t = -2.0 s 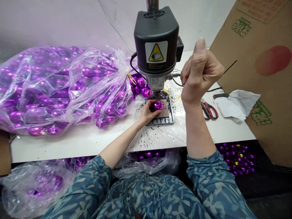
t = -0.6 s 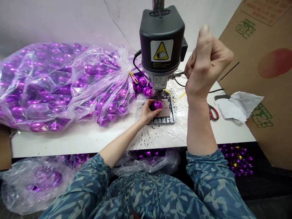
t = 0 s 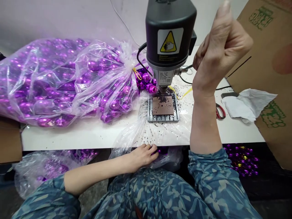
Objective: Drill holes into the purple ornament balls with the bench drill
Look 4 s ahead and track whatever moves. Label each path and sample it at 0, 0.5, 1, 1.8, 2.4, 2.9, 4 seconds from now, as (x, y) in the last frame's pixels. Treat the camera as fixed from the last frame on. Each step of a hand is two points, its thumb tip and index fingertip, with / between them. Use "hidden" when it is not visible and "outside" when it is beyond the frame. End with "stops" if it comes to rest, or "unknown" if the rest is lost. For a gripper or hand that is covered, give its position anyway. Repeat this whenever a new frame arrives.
purple ornament ball: (152, 89) (154, 87) (148, 91) (158, 102) (163, 103) (164, 103) (148, 160)
left hand: (148, 164)/(160, 160) (157, 93)/(158, 86) (153, 94)/(151, 89) (160, 105)/(157, 97) (166, 108)/(163, 98) (166, 108)/(163, 98) (148, 171)/(151, 160)
right hand: (228, 3)/(206, 54) (242, 2)/(204, 59) (244, 7)/(203, 61) (240, 15)/(202, 66) (229, 29)/(201, 72) (218, 61)/(199, 90) (226, 25)/(202, 68)

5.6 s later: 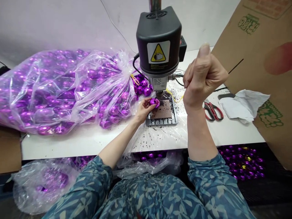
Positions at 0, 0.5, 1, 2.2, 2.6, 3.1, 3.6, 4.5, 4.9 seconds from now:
purple ornament ball: (155, 103) (160, 105) (161, 105) (160, 106) (160, 106) (160, 106) (152, 143) hidden hidden
purple ornament ball: hidden (146, 91) (146, 91) (146, 91) (146, 91) (146, 91) (146, 91) (151, 100) (152, 103)
left hand: (155, 104)/(152, 99) (162, 110)/(157, 101) (165, 109)/(158, 101) (164, 111)/(158, 103) (164, 111)/(158, 103) (164, 111)/(158, 103) (157, 149)/(160, 141) unknown
right hand: (214, 49)/(191, 81) (214, 50)/(191, 82) (204, 45)/(189, 81) (202, 65)/(190, 93) (197, 81)/(188, 100) (203, 49)/(188, 85) (202, 7)/(192, 57) (206, 12)/(191, 61) (205, 16)/(192, 61)

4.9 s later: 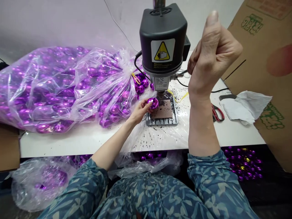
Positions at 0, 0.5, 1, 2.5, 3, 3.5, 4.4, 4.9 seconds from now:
purple ornament ball: (153, 103) (159, 106) (162, 106) (151, 153) hidden hidden hidden hidden
purple ornament ball: hidden hidden hidden hidden hidden (147, 92) (157, 106) (161, 106)
left hand: (153, 102)/(153, 100) (161, 109)/(157, 101) (165, 111)/(161, 101) (155, 159)/(155, 148) (150, 92)/(151, 88) (147, 93)/(146, 86) (158, 111)/(156, 102) (164, 110)/(161, 101)
right hand: (215, 14)/(196, 61) (216, 19)/(196, 65) (227, 35)/(194, 75) (226, 31)/(195, 72) (227, 30)/(197, 75) (235, 40)/(196, 77) (230, 46)/(195, 80) (223, 48)/(195, 81)

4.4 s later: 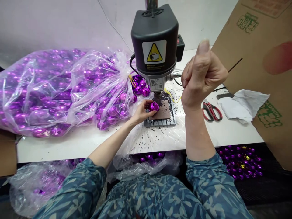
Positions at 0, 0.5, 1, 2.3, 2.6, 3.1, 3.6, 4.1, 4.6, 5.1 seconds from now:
purple ornament ball: (154, 107) (159, 106) (160, 107) (158, 109) (155, 143) hidden hidden hidden hidden hidden
purple ornament ball: (146, 91) (146, 91) (146, 91) (146, 91) (146, 91) (146, 91) (145, 92) (153, 105) (158, 106) (157, 106)
left hand: (156, 111)/(153, 102) (162, 111)/(159, 101) (162, 112)/(158, 103) (161, 114)/(154, 106) (157, 153)/(161, 146) (145, 102)/(150, 102) (148, 91)/(146, 88) (157, 107)/(151, 102) (162, 112)/(157, 103) (162, 112)/(157, 103)
right hand: (220, 45)/(189, 80) (213, 48)/(189, 81) (204, 54)/(189, 87) (199, 10)/(192, 59) (200, 13)/(190, 60) (203, 21)/(190, 68) (203, 23)/(188, 70) (204, 27)/(189, 71) (204, 29)/(189, 73) (207, 54)/(189, 89)

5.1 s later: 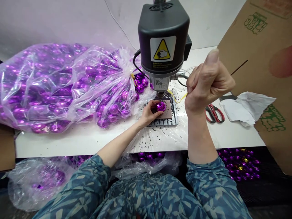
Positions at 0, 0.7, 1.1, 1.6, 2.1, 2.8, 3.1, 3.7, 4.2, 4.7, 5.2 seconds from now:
purple ornament ball: (161, 106) (160, 107) (154, 114) hidden hidden hidden hidden hidden hidden hidden hidden
purple ornament ball: hidden hidden hidden hidden hidden (156, 104) (158, 105) (161, 106) (161, 107) (161, 107) (147, 160)
left hand: (164, 112)/(159, 103) (164, 112)/(158, 103) (159, 119)/(155, 111) (148, 110)/(151, 109) unknown
right hand: (221, 54)/(195, 89) (200, 90)/(188, 105) (231, 26)/(193, 71) (228, 25)/(195, 73) (223, 32)/(196, 76) (226, 37)/(195, 77) (231, 40)/(196, 78) (225, 43)/(194, 82) (206, 79)/(192, 101) (219, 44)/(193, 82) (221, 10)/(196, 62)

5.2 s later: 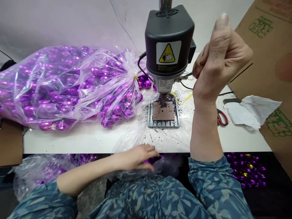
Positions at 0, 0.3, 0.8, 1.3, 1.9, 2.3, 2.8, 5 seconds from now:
purple ornament ball: hidden hidden (151, 102) (155, 106) (159, 105) (163, 108) (164, 108) hidden
left hand: (152, 164)/(158, 155) (143, 100)/(148, 99) (150, 96)/(152, 94) (153, 100)/(156, 103) (160, 108)/(155, 101) (165, 113)/(160, 104) (167, 114)/(161, 104) (146, 91)/(146, 89)
right hand: (226, 17)/(201, 65) (227, 19)/(203, 67) (236, 24)/(202, 73) (236, 33)/(203, 74) (226, 35)/(199, 77) (225, 39)/(200, 79) (228, 48)/(200, 86) (235, 26)/(199, 73)

